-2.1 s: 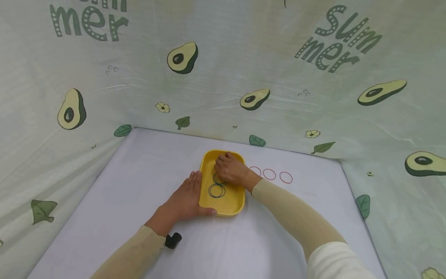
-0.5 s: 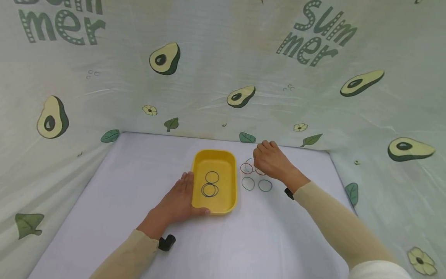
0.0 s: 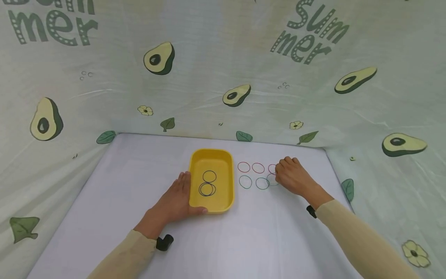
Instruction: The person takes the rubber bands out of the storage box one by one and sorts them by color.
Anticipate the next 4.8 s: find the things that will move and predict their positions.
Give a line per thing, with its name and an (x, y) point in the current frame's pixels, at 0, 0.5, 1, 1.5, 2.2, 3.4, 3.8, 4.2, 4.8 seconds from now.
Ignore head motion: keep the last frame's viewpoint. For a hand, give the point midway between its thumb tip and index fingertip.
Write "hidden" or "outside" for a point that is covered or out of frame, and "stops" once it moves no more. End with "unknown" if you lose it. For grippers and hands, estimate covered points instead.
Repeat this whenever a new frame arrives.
dark rubber band: (206, 189) (206, 189) (206, 189) (206, 189) (206, 189) (206, 189) (202, 188) (202, 185) (219, 171)
right hand: (283, 175) (289, 178) (288, 177) (247, 163) (200, 182) (201, 183) (202, 180) (204, 177) (227, 164)

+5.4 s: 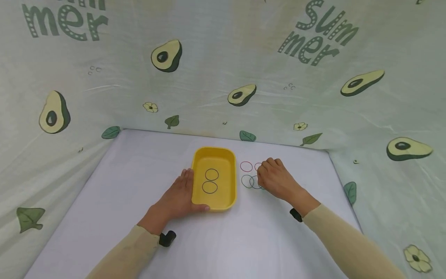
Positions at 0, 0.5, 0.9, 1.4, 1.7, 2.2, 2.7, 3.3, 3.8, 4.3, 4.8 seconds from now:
dark rubber band: (256, 182) (250, 198) stops
dark rubber band: (210, 187) (210, 187) (210, 187) (210, 187) (210, 187) (210, 187) (210, 187) (205, 190) (204, 184) (215, 175) (245, 174)
right hand: (264, 177) (256, 193) (255, 190) (227, 172) (205, 180) (200, 181) (201, 184) (204, 181) (207, 177) (222, 168) (252, 168)

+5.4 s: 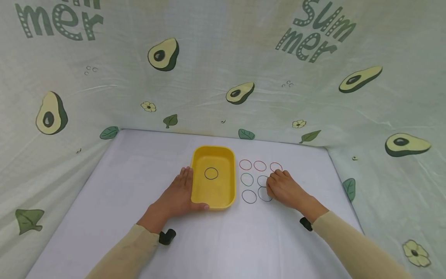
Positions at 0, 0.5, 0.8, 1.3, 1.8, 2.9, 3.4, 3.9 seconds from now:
dark rubber band: (211, 173) (211, 173) (211, 173) (211, 173) (211, 173) (206, 185) (205, 185) (200, 187)
right hand: (274, 189) (276, 191) (276, 191) (273, 188) (225, 164) (197, 181) (196, 182) (202, 179)

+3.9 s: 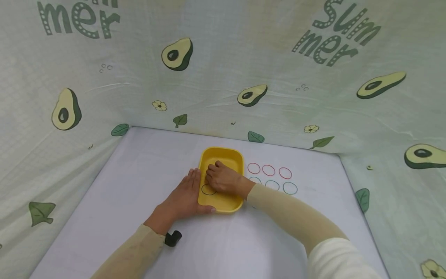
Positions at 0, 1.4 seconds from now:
dark rubber band: (208, 189) (275, 189)
right hand: (210, 181) (288, 186)

